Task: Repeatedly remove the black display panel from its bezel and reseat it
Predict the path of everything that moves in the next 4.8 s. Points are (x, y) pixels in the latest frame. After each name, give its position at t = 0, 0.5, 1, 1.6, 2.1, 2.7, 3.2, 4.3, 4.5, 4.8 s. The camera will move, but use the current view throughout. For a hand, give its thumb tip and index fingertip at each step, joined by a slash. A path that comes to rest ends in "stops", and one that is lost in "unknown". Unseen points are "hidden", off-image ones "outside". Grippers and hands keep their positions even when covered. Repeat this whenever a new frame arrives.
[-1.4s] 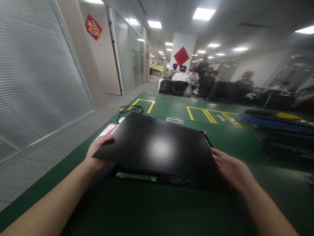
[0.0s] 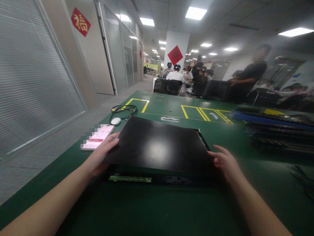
left hand: (122, 139)/(124, 133) (127, 144)/(128, 137) (127, 145)/(129, 137) (129, 149)/(128, 137) (130, 149)/(128, 138) (129, 150)/(128, 138) (130, 150)/(128, 138) (128, 149)/(128, 137) (128, 146)/(128, 135) (127, 146)/(127, 137)
right hand: (210, 152)/(213, 146) (212, 152)/(212, 149) (211, 154)/(210, 151) (210, 155)/(208, 152) (210, 156)/(208, 154) (210, 156)/(208, 154) (210, 156)/(207, 154) (212, 159)/(209, 154) stops

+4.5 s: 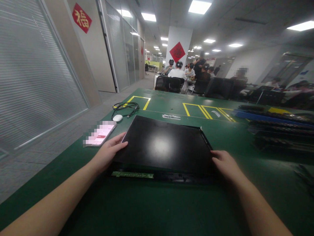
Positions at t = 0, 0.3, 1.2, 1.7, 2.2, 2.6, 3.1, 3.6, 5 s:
left hand: (130, 143)/(130, 132) (129, 143)/(129, 133) (129, 148)/(129, 140) (130, 148)/(130, 140) (130, 148)/(130, 141) (129, 149)/(130, 142) (130, 156)/(132, 141) (125, 169)/(135, 150) (126, 151)/(129, 146)

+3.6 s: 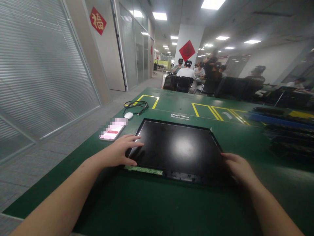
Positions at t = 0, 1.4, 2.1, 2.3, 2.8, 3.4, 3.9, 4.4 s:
left hand: (136, 164)/(145, 146) (137, 147)/(139, 143) (133, 145)/(137, 143) (133, 145)/(139, 143) (132, 145)/(139, 143) (132, 145)/(138, 136) (132, 145)/(138, 136) (134, 143)/(138, 141)

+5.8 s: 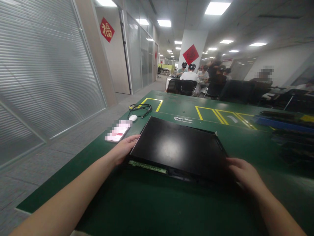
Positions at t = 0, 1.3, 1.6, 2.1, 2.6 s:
black display panel: (181, 146) (180, 147) (180, 146) (179, 143) (183, 140)
left hand: (143, 142)/(144, 137) (147, 145)/(146, 139) (147, 145)/(146, 138) (145, 141)/(147, 130) (142, 138)/(144, 126)
right hand: (231, 166)/(226, 160) (231, 166)/(226, 160) (230, 166)/(225, 160) (228, 163)/(226, 157) (233, 158)/(231, 154)

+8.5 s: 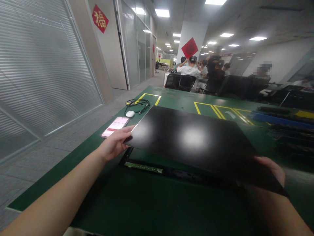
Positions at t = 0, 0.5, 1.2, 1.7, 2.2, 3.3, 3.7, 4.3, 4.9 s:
black display panel: (196, 140) (170, 139) (173, 140) (174, 140) (175, 141) stops
left hand: (133, 132)/(140, 127) (126, 128)/(131, 122) (135, 133)/(140, 126) (137, 134)/(141, 126) (141, 138)/(144, 129) stops
right hand: (251, 158)/(249, 156) (225, 157)/(217, 151) (228, 156)/(227, 151) (229, 155)/(228, 152) (229, 157)/(227, 156) (228, 157)/(226, 158) stops

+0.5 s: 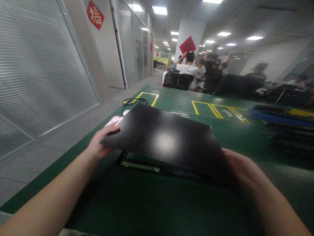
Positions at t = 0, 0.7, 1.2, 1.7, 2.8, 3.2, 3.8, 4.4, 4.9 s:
black display panel: (167, 138) (170, 138) (171, 138) (173, 139) stops
left hand: (122, 127)/(127, 121) (132, 132)/(137, 125) (134, 133)/(138, 125) (137, 137)/(141, 128) stops
right hand: (222, 155)/(214, 149) (224, 154)/(223, 148) (226, 153)/(225, 149) (226, 155)/(223, 154) (224, 155)/(222, 156) stops

